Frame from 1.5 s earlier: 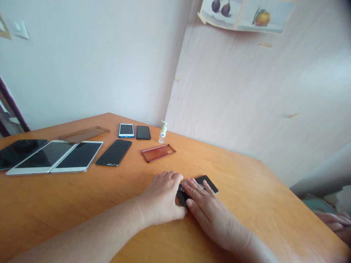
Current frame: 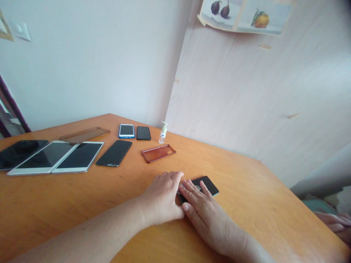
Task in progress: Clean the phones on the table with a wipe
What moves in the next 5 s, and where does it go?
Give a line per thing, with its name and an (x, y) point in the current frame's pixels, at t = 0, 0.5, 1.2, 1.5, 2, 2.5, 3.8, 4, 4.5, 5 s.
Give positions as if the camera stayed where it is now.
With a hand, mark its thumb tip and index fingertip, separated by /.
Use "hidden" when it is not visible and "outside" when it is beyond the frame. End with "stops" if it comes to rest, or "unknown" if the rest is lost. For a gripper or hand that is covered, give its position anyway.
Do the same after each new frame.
black smartphone: (198, 188) (197, 189) (194, 193) (194, 192) (195, 192) (199, 191) (209, 201) (200, 193) (199, 187) (199, 187)
small white wipe: (195, 188) (183, 193) (191, 184) (192, 183) (193, 184) (217, 183) (203, 192) (191, 188) (186, 184) (198, 173)
left hand: (183, 206)/(184, 181) (184, 206)/(184, 180) (183, 207)/(184, 181) (183, 207)/(184, 180) (184, 208)/(184, 182) (183, 210)/(185, 185) (200, 186)/(203, 189) (187, 182)/(189, 183) (182, 177)/(186, 177) (198, 182)/(200, 179)
right hand: (186, 207)/(179, 187) (186, 213)/(180, 190) (194, 196)/(189, 182) (193, 196)/(191, 181) (196, 196)/(192, 181) (220, 185)/(215, 184) (212, 177)/(209, 181) (212, 176)/(213, 180) (219, 176)/(217, 181) (216, 178)/(213, 180)

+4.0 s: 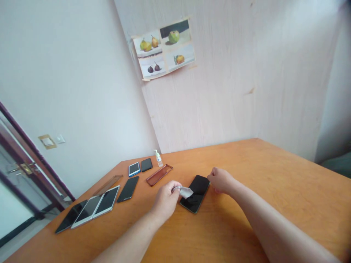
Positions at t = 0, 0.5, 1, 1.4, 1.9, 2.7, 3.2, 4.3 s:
small white wipe: (185, 192) (181, 191) (189, 178) (193, 185) (199, 190) (203, 194) hidden (194, 188)
left hand: (179, 189)/(183, 189) (176, 187)/(181, 186) (191, 185)/(194, 182) (191, 195)/(198, 191) (200, 215)/(203, 196) (208, 234)/(206, 200) (204, 186)/(199, 175) (201, 223)/(198, 194)

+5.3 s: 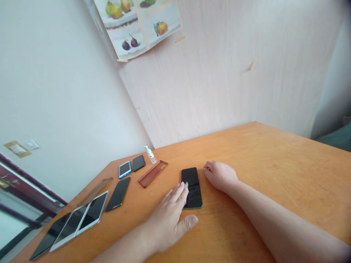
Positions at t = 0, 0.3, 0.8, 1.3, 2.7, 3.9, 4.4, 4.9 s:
black smartphone: (192, 188) (192, 188) (192, 188) (192, 188) (192, 188) (193, 191) (187, 190) (182, 187)
small white wipe: (186, 186) (185, 169) (187, 183) (195, 193) (200, 181) (181, 189) (171, 185) (175, 191)
left hand: (196, 222)/(190, 189) (197, 185)/(188, 170) (200, 218)/(191, 188) (210, 244)/(200, 198) (217, 221)/(203, 186) (183, 202)/(187, 187) (170, 188)/(172, 178) (175, 189)/(173, 180)
right hand: (207, 169)/(207, 174) (207, 168)/(207, 174) (207, 169)/(207, 173) (207, 168)/(207, 173) (208, 168)/(208, 173) (207, 169)/(206, 173) (195, 207)/(188, 178) (187, 189)/(184, 177)

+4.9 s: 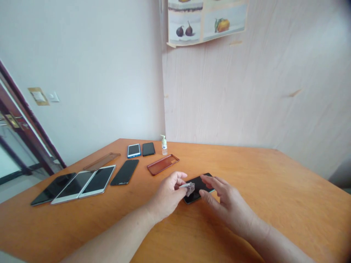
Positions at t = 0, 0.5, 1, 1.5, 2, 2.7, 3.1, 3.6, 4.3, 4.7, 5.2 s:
black smartphone: (199, 187) (195, 187) (195, 189) (194, 188) (196, 191) (199, 189) (195, 193) (197, 193) stops
small white wipe: (189, 188) (209, 186) (208, 189) (211, 182) (211, 181) (203, 183) (199, 184) (209, 180) (194, 192) (209, 189) (218, 188)
left hand: (190, 187)/(188, 178) (190, 195)/(182, 173) (191, 206)/(186, 181) (191, 205)/(187, 182) (196, 211)/(191, 186) (193, 208)/(191, 182) (197, 211)/(187, 173) (199, 213)/(188, 171) (196, 211)/(189, 175) (194, 212)/(191, 179) (192, 211)/(190, 179)
right hand: (204, 191)/(200, 178) (213, 183)/(211, 182) (214, 189)/(206, 191) (208, 197)/(210, 184) (209, 195)/(206, 185) (190, 207)/(183, 190) (201, 193)/(198, 181) (210, 188)/(208, 178) (197, 215)/(190, 196) (211, 208)/(206, 191) (229, 205)/(217, 188)

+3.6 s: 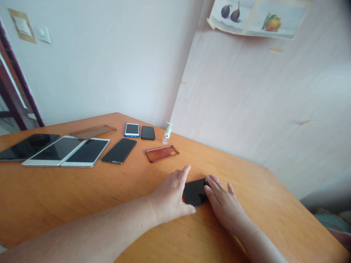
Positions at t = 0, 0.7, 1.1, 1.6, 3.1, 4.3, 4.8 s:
small white wipe: (207, 180) (193, 190) (208, 190) (215, 191) (201, 183) (195, 183) (200, 184)
left hand: (193, 212)/(191, 167) (191, 209)/(191, 172) (188, 209)/(192, 175) (187, 208)/(191, 176) (187, 207)/(191, 173) (187, 205)/(191, 165) (187, 206)/(190, 166)
right hand: (207, 189)/(205, 179) (194, 214)/(188, 192) (207, 210)/(203, 191) (223, 210)/(212, 190) (206, 193)/(199, 182) (198, 196)/(193, 182) (201, 196)/(197, 182)

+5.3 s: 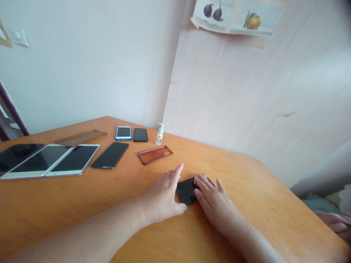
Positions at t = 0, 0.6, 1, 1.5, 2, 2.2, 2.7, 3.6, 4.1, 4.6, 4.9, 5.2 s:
small white wipe: (196, 181) (189, 183) (208, 182) (212, 187) (210, 187) (188, 191) (192, 188) (198, 178) (201, 177) (205, 180) (190, 192) (213, 186)
right hand: (197, 192)/(193, 180) (187, 203)/(182, 185) (203, 195)/(202, 182) (204, 202)/(206, 187) (204, 199)/(206, 186) (188, 219)/(183, 196) (190, 208)/(185, 190) (197, 186)/(194, 176) (200, 185)/(199, 175) (204, 189)/(202, 178) (193, 219)/(184, 196) (215, 204)/(205, 188)

